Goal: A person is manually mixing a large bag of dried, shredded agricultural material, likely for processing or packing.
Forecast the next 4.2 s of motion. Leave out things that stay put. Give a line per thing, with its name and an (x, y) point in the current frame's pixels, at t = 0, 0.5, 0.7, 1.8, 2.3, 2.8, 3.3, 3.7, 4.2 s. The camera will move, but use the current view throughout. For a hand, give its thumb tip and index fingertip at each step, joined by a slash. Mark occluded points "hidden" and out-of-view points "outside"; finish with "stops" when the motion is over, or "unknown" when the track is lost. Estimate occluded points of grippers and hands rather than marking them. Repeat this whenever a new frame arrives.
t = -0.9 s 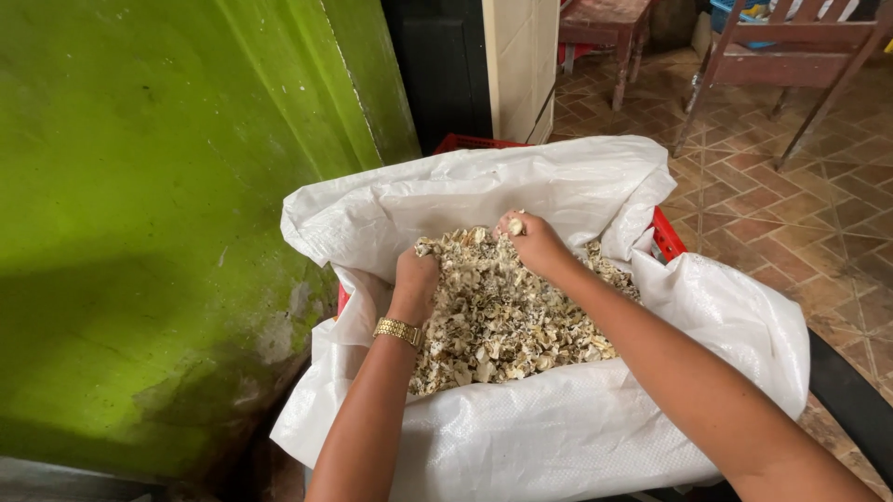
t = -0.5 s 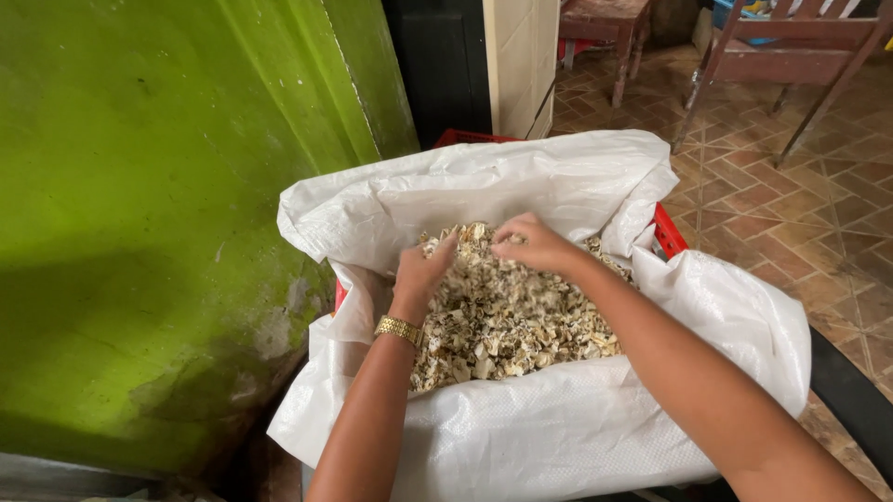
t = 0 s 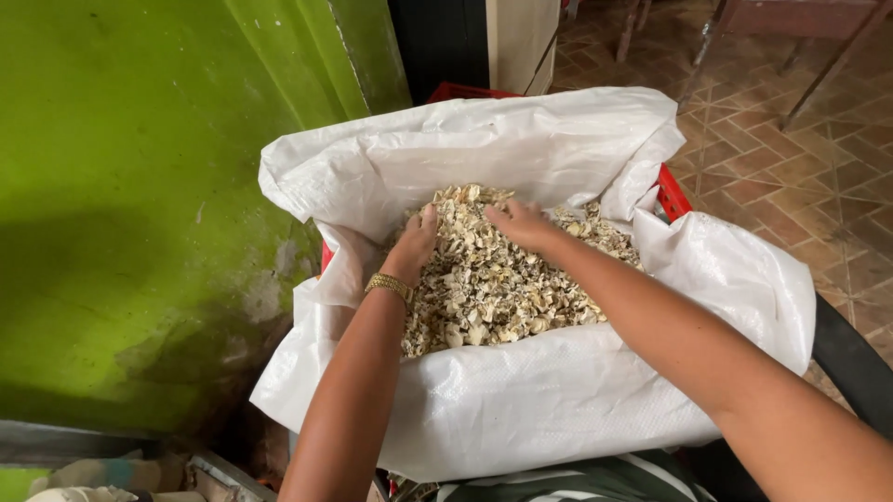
left hand: (433, 202)/(423, 217) (459, 196)/(432, 198) (450, 195)/(433, 191) (445, 183)/(434, 205) (436, 182)/(455, 203) (471, 219)/(457, 214) (444, 218)/(440, 206) (465, 214)/(447, 205) (457, 207)/(454, 208)
right hand: (480, 205)/(506, 205) (449, 231)/(471, 189) (457, 226)/(467, 186) (476, 188)/(495, 212) (458, 233)/(438, 192) (472, 197)/(482, 187) (470, 203)/(486, 206) (463, 208)/(458, 213) (473, 200)/(482, 211)

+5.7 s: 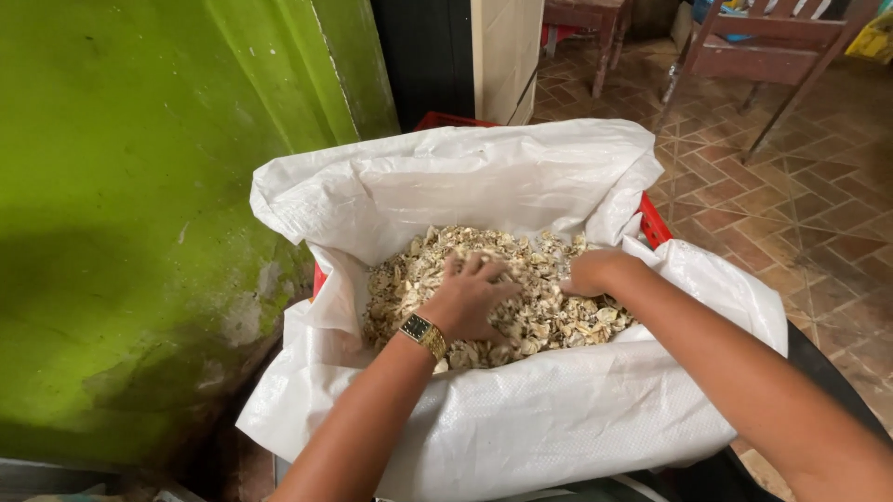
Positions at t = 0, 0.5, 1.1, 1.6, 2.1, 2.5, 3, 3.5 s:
dried shredded beige flakes: (491, 293) (487, 288) (479, 278) (481, 280) stops
left hand: (512, 345)/(520, 293) (513, 311)/(489, 272) (454, 262)/(433, 238) (457, 253)/(428, 243) (480, 209)/(456, 225) (465, 244)/(451, 253) (450, 199)/(451, 224) (439, 233)/(429, 231)
right hand: (556, 286)/(584, 278) (503, 254)/(531, 276) (488, 246)/(487, 221) (496, 238)/(490, 227) (489, 270)/(464, 227) (500, 250)/(483, 233) (496, 251)/(477, 209) (520, 231)/(506, 206)

